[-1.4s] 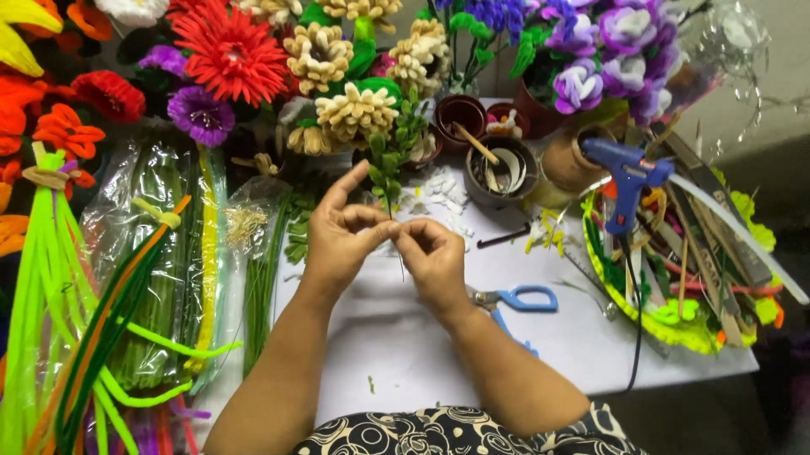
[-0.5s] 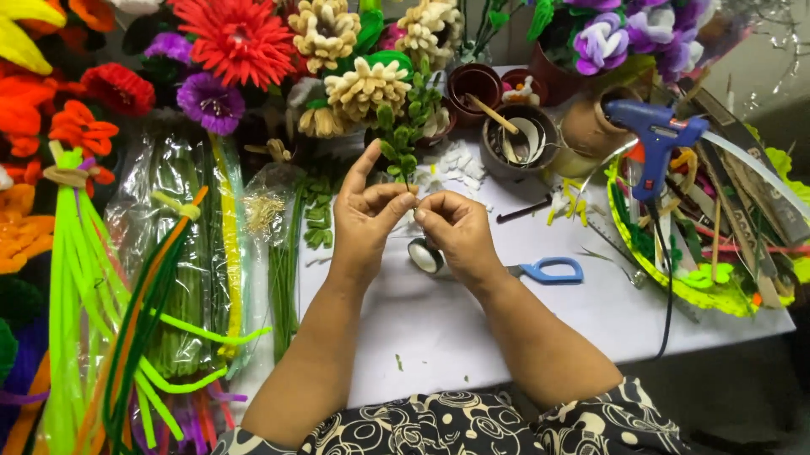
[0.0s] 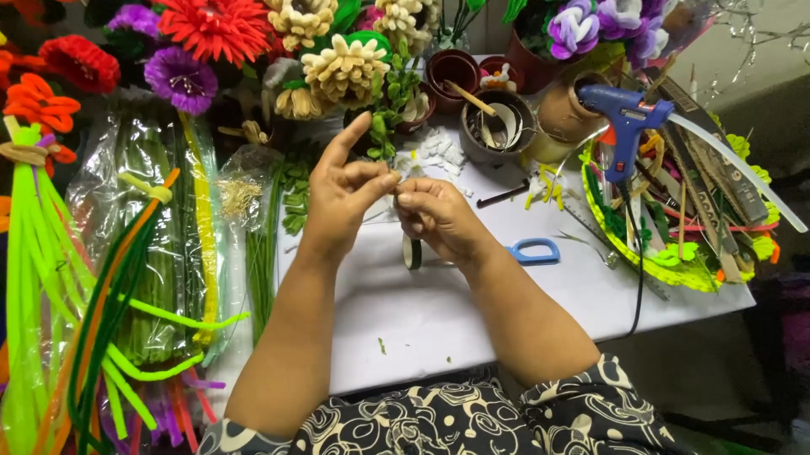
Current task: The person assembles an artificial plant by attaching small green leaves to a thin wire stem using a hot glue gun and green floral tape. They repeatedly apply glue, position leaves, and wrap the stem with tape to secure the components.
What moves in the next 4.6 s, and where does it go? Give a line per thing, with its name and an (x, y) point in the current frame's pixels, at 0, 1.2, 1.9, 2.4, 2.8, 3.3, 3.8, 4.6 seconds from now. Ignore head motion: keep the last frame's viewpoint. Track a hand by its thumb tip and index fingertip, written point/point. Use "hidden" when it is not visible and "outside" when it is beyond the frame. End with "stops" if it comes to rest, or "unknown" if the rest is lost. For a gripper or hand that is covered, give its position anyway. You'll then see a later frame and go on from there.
wire stem with green leaves: (385, 152) (393, 156) (379, 168) (384, 176) (380, 183) (382, 172) (402, 170) (375, 173)
green floral tape roll: (411, 252) (423, 262) (414, 290) (423, 281) (427, 266) (422, 268) (421, 267) (416, 260)
left hand: (399, 179)/(366, 119) (407, 176)/(377, 117) (398, 204)/(361, 144) (393, 203)/(355, 142) (400, 207)/(356, 144) (397, 206)/(358, 147) (402, 207)/(360, 147) (398, 204)/(355, 151)
right hand: (400, 196)/(400, 200) (406, 207)/(419, 216) (399, 230)/(404, 235) (396, 226)/(399, 229) (397, 225)/(403, 232) (397, 225)/(402, 230) (401, 217)/(407, 228) (397, 224)/(406, 233)

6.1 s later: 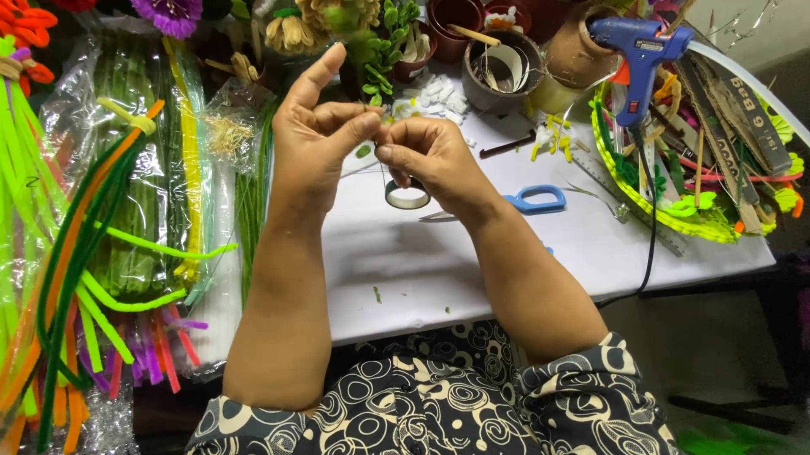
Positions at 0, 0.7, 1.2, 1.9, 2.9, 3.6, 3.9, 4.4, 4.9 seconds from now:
wire stem with green leaves: (358, 81) (350, 76) (352, 68) (367, 82) (380, 92) (374, 91) (364, 85) (297, 152) (314, 195)
green floral tape roll: (408, 193) (413, 191) (416, 175) (418, 184) (420, 186) (420, 188) (422, 186) hidden hidden
left hand: (381, 116)/(343, 48) (376, 115)/(347, 54) (383, 117)/(338, 53) (387, 122)/(341, 52) (387, 117)/(356, 62) (387, 121)/(350, 59) (382, 120)/(356, 57) (379, 137)/(380, 158) (378, 149)/(380, 161)
right hand: (378, 150)/(385, 156) (382, 149)/(382, 148) (385, 135)/(393, 145) (387, 141)/(389, 146) (388, 143)/(397, 152) (386, 152)/(390, 155) (388, 151)/(392, 151) (388, 154)/(392, 148) (391, 160)/(386, 152)

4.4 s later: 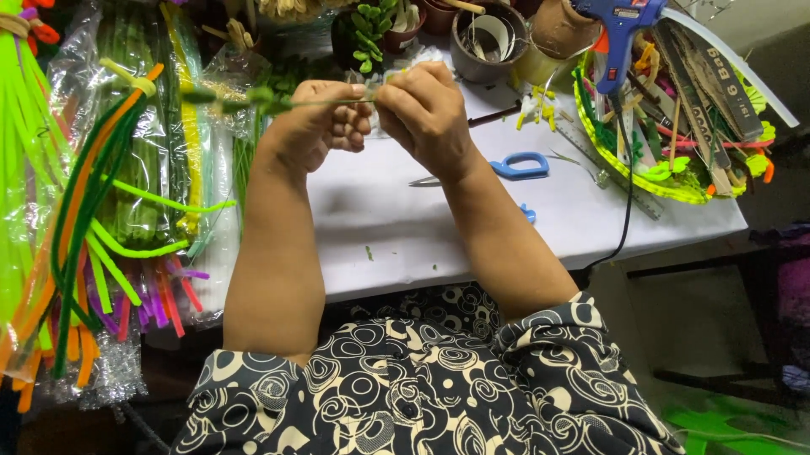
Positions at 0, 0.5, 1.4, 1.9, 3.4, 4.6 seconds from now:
wire stem with green leaves: (291, 101) (307, 143) (302, 176) (307, 183) (334, 182) (334, 183)
green floral tape roll: hidden hidden (366, 122) (360, 136) (379, 127) (383, 121)
blue hot glue gun: (620, 18) (620, 18) (620, 6) (637, 3) (458, 117) (459, 105)
left hand: (369, 91)/(370, 113) (368, 102)/(370, 116) (342, 114)/(343, 118) (344, 119)/(347, 125) (359, 125)/(358, 124) (360, 129)/(361, 127)
right hand: (375, 99)/(380, 95) (378, 107)/(374, 101) (616, 40)/(628, 34) (621, 23)/(625, 25) (454, 140)/(450, 162) (448, 131)/(455, 168)

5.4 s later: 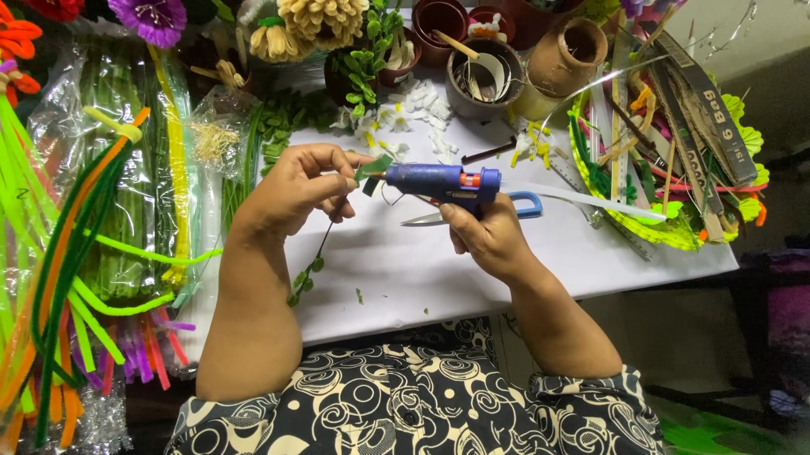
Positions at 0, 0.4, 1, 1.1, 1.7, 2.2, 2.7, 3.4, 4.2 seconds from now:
wire stem with green leaves: (323, 243) (321, 245) (323, 248) (322, 247) (327, 242) (331, 233) (338, 232) (359, 249) (331, 142)
green floral tape roll: (371, 183) (376, 180) (348, 201) (356, 198) (357, 189) (378, 207) (399, 209) (429, 213) (417, 181)
blue hot glue gun: (451, 185) (582, 99) (634, 58) (628, 58) (623, 64) stops
left hand: (351, 186)/(353, 185) (351, 187)/(352, 184) (356, 185)/(351, 192) (357, 186)/(351, 191) (355, 182)/(356, 180) (352, 171)/(355, 172) (358, 178)/(363, 184) (392, 205)/(390, 211) (385, 150)/(379, 151)
right hand: (440, 202)/(446, 234) (561, 123)/(553, 144) (617, 75)/(610, 92) (611, 75)/(604, 95) (455, 156)/(449, 134) (370, 179)/(376, 154) (378, 171)/(374, 168) (398, 190)/(398, 190) (404, 154)/(412, 156)

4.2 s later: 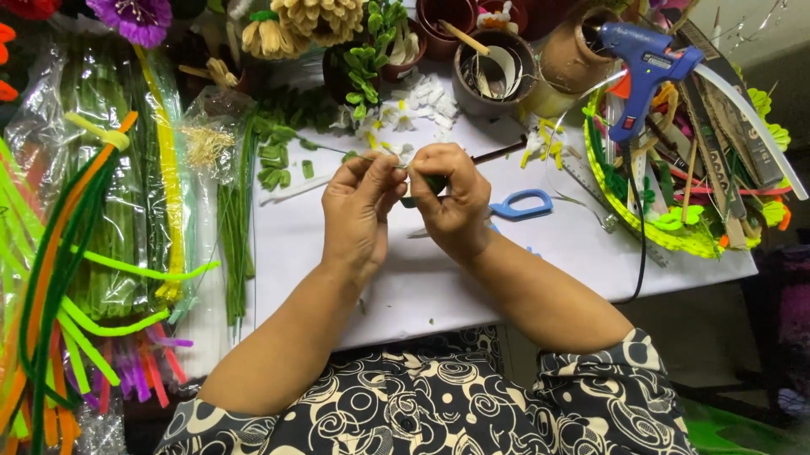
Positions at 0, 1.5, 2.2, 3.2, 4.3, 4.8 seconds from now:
wire stem with green leaves: (332, 150) (338, 128) (327, 126) (328, 107) (283, 88) (282, 95)
green floral tape roll: (424, 193) (418, 227) (423, 239) (413, 213) (364, 184) (354, 178)
blue-handled scissors: (494, 210) (494, 210) (494, 210) (494, 210) (483, 222) (405, 257)
left hand: (389, 158)/(383, 158) (375, 157)/(375, 157) (379, 166)/(378, 158) (399, 162)/(392, 167) (332, 141)/(335, 151) (335, 136)/(338, 145)
right hand: (411, 165)/(419, 167) (393, 178)/(391, 184) (394, 194)/(394, 196) (402, 167)/(402, 175) (507, 274)/(523, 231) (433, 302)/(419, 292)

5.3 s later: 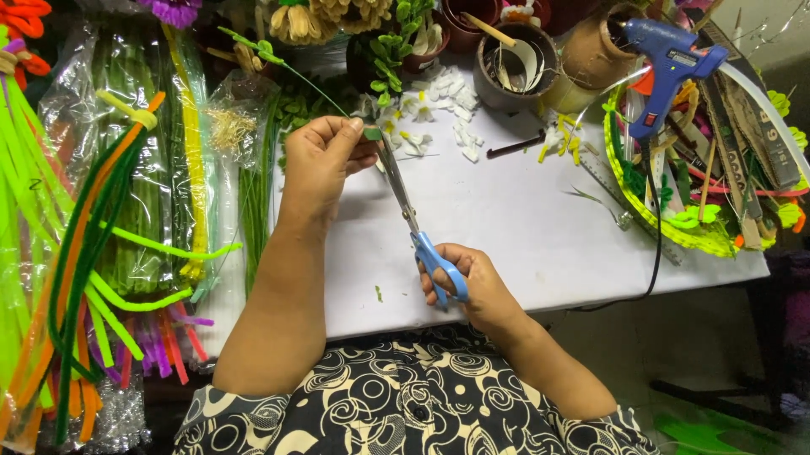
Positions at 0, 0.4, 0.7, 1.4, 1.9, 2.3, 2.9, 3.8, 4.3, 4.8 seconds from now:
wire stem with green leaves: (306, 80) (313, 82) (305, 65) (340, 229) (353, 254) (377, 247) (400, 224) (381, 149) (334, 183) (331, 182)
blue hot glue gun: (673, 59) (673, 59) (673, 59) (673, 59) (673, 59) (673, 59) (673, 59) (673, 59) (674, 55) (566, 82)
blue-handled scissors: (415, 230) (419, 222) (482, 214) stops
left hand: (359, 123)/(361, 132) (363, 124)/(366, 133) (374, 117)/(376, 125) (425, 178)/(423, 171) (431, 178)/(426, 176) (434, 162)/(428, 149) (433, 180)/(433, 165) (397, 143)/(401, 126) (350, 117)/(352, 100) (351, 124)/(352, 101)
right hand: (428, 272)/(421, 272) (429, 267)/(432, 264) (504, 256)/(505, 226) (442, 141)/(414, 170) (431, 169)/(418, 180) (442, 160)/(436, 166) (437, 162)/(441, 165) (642, 49)/(622, 61) (657, 79)/(657, 95) (557, 106)/(533, 104)

